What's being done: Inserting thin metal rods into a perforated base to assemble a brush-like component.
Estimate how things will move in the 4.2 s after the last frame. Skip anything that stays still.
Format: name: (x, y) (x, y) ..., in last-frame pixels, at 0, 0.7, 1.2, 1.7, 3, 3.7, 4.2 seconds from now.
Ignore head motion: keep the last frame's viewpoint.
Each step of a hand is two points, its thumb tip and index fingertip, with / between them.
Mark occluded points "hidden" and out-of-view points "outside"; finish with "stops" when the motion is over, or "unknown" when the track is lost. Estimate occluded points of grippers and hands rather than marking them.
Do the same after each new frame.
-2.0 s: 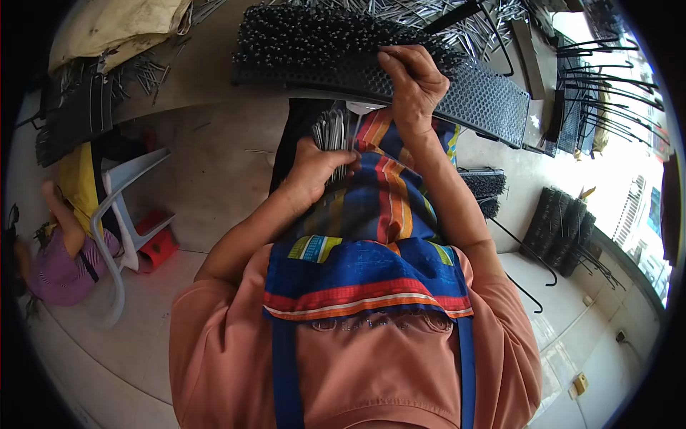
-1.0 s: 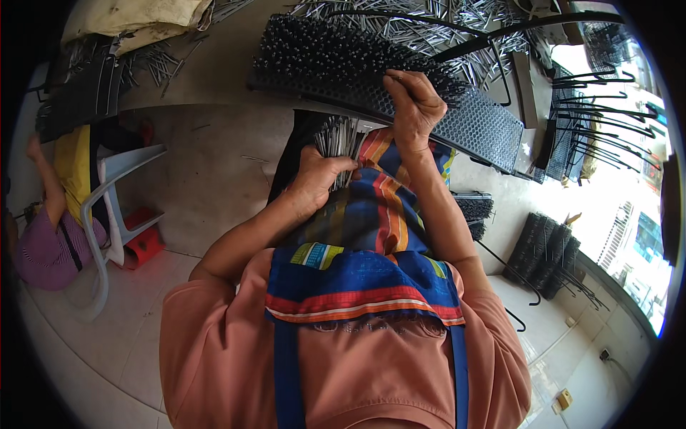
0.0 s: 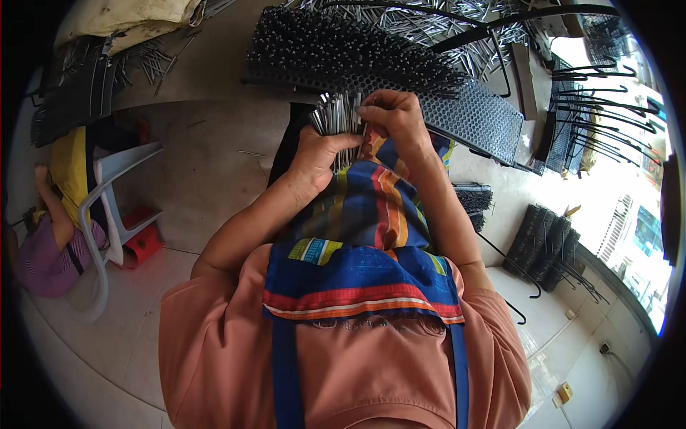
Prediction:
bundle of thin metal rods: (338, 122) (339, 120) (363, 136) (357, 140) (341, 139) (344, 127) (351, 125)
thin metal rod: hidden hidden (393, 135) (493, 143) hidden hidden hidden
left hand: (363, 141)/(364, 124) (356, 140)/(359, 125) (376, 158)/(381, 136) (372, 159)/(374, 147) (359, 160)/(359, 148) (364, 143)/(366, 134) (374, 142)/(376, 130)
right hand: (362, 110)/(362, 112) (409, 71)/(412, 69) (396, 130)/(394, 136) (514, 136)/(510, 139) (400, 80)/(399, 75) (387, 75)/(388, 64) (379, 113)/(378, 113)

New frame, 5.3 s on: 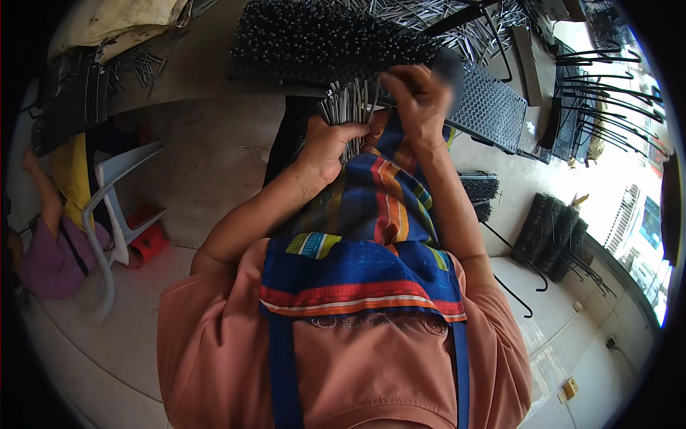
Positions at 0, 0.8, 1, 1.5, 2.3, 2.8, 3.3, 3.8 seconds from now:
bundle of thin metal rods: (346, 112) (345, 108) (348, 127) (348, 123) (354, 143) (345, 128) (353, 115) (323, 122)
few thin metal rods: (374, 101) (396, 103) (427, 71) hidden hidden hidden hidden hidden
left hand: (366, 124)/(370, 115) (372, 120)/(375, 115) (364, 141)/(368, 136) (369, 142)/(372, 131) (367, 157)/(372, 151) (363, 145)/(367, 138) (370, 130)/(374, 123) (344, 135)/(344, 123)
right hand: (389, 76)/(392, 71) (400, 91)/(399, 90) (421, 71)/(423, 66) (405, 72)/(406, 65) (433, 77)/(436, 78) (421, 75)/(426, 75) (421, 80)/(426, 71) (396, 79)/(394, 77)

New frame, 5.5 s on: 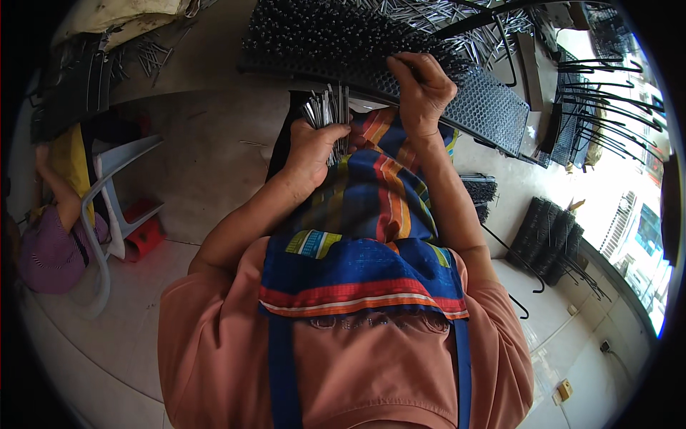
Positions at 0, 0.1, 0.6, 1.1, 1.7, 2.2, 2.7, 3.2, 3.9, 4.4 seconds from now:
bundle of thin metal rods: (329, 114) (331, 114) (336, 114) (333, 118) (343, 129) (347, 125) (350, 115) (351, 114) (360, 116) (353, 117)
few thin metal rods: hidden hidden hidden (379, 114) (433, 76) hidden hidden hidden hidden hidden
left hand: (348, 127)/(351, 115) (350, 127)/(353, 119) (354, 127)/(359, 118) (359, 127)/(362, 120) (357, 144)/(361, 137) (361, 143)/(367, 136) (363, 131)/(370, 123) (365, 131)/(372, 123) (375, 134)/(383, 122) (370, 130)/(376, 124)
right hand: (395, 60)/(399, 56) (387, 63)/(391, 56) (375, 68)/(371, 55) (384, 101)/(388, 108) (422, 77)/(420, 72) (404, 76)/(406, 69) (396, 71)/(399, 62) (400, 68)/(402, 60) (395, 99)/(398, 98) (430, 78)/(435, 76)

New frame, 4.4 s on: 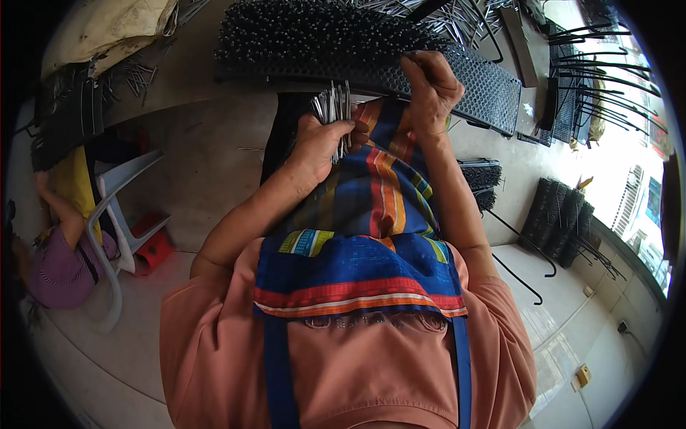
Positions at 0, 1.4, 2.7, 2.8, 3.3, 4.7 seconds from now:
bundle of thin metal rods: (333, 112) (336, 111) (306, 122) stops
left hand: (352, 123)/(358, 115) (357, 124)/(364, 113) (325, 131)/(329, 121) (324, 131)/(329, 120) (326, 134)/(330, 125) (330, 128)/(333, 119)
right hand: (407, 61)/(411, 59) (389, 81)/(389, 62) (349, 46)/(349, 43) (350, 46)/(349, 43) (330, 54)/(329, 47) (355, 77)/(353, 75)

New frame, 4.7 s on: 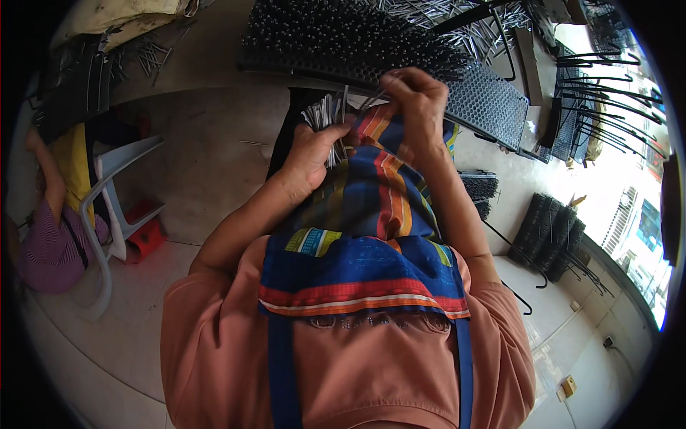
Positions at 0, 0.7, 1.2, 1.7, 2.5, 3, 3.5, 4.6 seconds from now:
bundle of thin metal rods: (327, 118) (333, 116) (343, 115) (344, 134) (347, 116) (358, 118) (353, 114) (358, 120)
few thin metal rods: hidden hidden hidden hidden (372, 108) (382, 123) (421, 71) hidden
left hand: (349, 127)/(353, 119) (352, 124)/(357, 119) (365, 120)/(370, 117) (353, 153)/(362, 140) (364, 129)/(371, 123) (379, 129)/(385, 120) (369, 123)/(377, 119) (377, 128)/(383, 129)
right hand: (381, 80)/(379, 78) (382, 67)/(385, 59) (369, 100)/(367, 100) (414, 64)/(416, 60) (396, 68)/(401, 61) (388, 105)/(387, 108) (415, 67)/(420, 65) (416, 102)/(418, 103)

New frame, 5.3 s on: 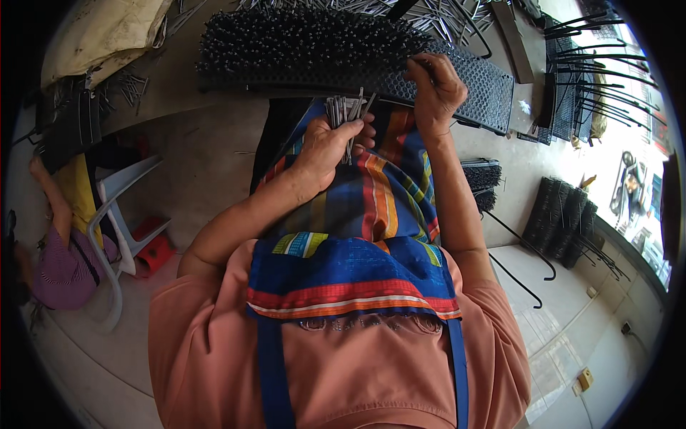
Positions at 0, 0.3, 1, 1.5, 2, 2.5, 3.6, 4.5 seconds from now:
bundle of thin metal rods: (346, 118) (351, 115) (352, 113) (352, 138) (356, 118) (356, 113) (355, 114) (353, 118)
few thin metal rods: hidden hidden hidden hidden hidden hidden (371, 105) (384, 117)
left hand: (361, 123)/(369, 121) (369, 121)/(373, 121) (377, 117)/(380, 112) (361, 145)/(370, 140) (374, 127)/(378, 125) (374, 116)/(377, 111) (369, 123)/(374, 117) (373, 123)/(378, 116)
right hand: (414, 62)/(416, 59) (408, 64)/(409, 59) (394, 88)/(394, 87) (436, 66)/(441, 66) (420, 65)/(425, 61) (418, 71)/(413, 50) (406, 70)/(407, 64) (390, 96)/(389, 96)

